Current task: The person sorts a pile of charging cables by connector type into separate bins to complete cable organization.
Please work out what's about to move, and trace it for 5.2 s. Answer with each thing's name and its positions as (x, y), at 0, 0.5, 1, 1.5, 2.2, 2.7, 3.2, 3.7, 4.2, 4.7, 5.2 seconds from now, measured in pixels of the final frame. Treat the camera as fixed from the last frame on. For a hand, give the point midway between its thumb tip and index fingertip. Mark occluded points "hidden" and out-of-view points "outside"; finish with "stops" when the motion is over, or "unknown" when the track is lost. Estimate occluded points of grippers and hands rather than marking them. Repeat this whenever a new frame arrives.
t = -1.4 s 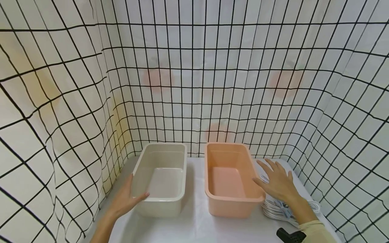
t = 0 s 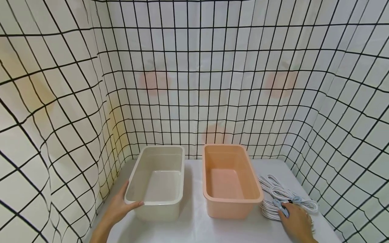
small light blue coiled cable: (281, 208) (281, 206) (283, 204) (285, 196) (284, 186) (281, 180) (278, 175) (273, 172) (266, 169) (258, 167) (250, 165)
right hand: (282, 206) (284, 205) (286, 202) (286, 195) (285, 184) (283, 179) (279, 173) (273, 170) (268, 168) (260, 165) (252, 164)

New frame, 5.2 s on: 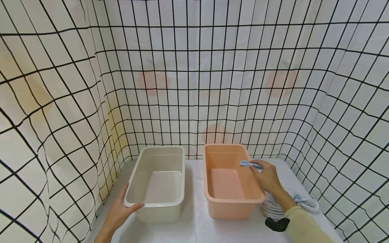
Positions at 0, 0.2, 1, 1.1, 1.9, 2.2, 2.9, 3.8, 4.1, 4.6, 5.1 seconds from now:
small light blue coiled cable: (250, 165) (247, 164) (236, 163) (235, 163) (221, 160) (213, 158) (192, 159) (172, 159) (167, 159) (166, 172) (166, 172)
right hand: (252, 164) (249, 163) (238, 163) (236, 163) (221, 160) (213, 158) (193, 157) (174, 158) (169, 158) (166, 153) (167, 156)

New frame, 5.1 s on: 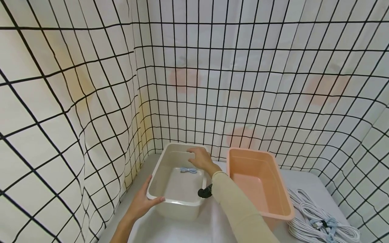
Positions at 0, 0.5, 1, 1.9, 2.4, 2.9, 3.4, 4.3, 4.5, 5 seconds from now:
right hand: (190, 154) (192, 155) (195, 156) (202, 155) (206, 155) (213, 156) (221, 156) (240, 159) (245, 161) (250, 163)

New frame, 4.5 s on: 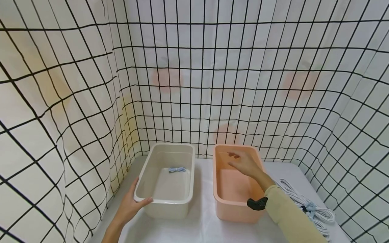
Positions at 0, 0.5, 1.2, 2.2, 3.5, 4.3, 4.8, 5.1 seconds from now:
right hand: (229, 156) (235, 158) (238, 160) (250, 161) (278, 170) (296, 187) (304, 198) (307, 205)

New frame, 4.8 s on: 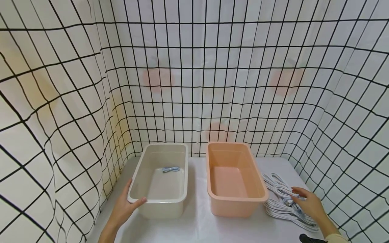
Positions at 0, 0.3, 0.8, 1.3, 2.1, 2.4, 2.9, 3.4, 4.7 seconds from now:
small blue coiled cable with black tie: (294, 200) (295, 200) (293, 201) (292, 200) (292, 199) (292, 195) (289, 183) (282, 174) (248, 160)
right hand: (293, 191) (297, 197) (293, 200) (294, 198) (292, 197) (290, 193) (287, 183) (280, 173) (247, 160)

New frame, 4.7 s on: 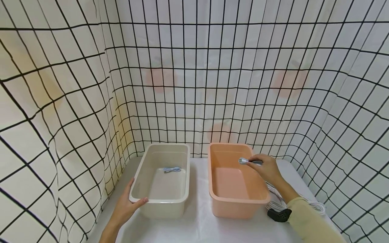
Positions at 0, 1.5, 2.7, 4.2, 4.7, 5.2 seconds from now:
small blue coiled cable with black tie: (251, 161) (219, 154) (193, 150) (169, 177) stops
right hand: (249, 162) (217, 154) (192, 151) (182, 153) (184, 154) (186, 153)

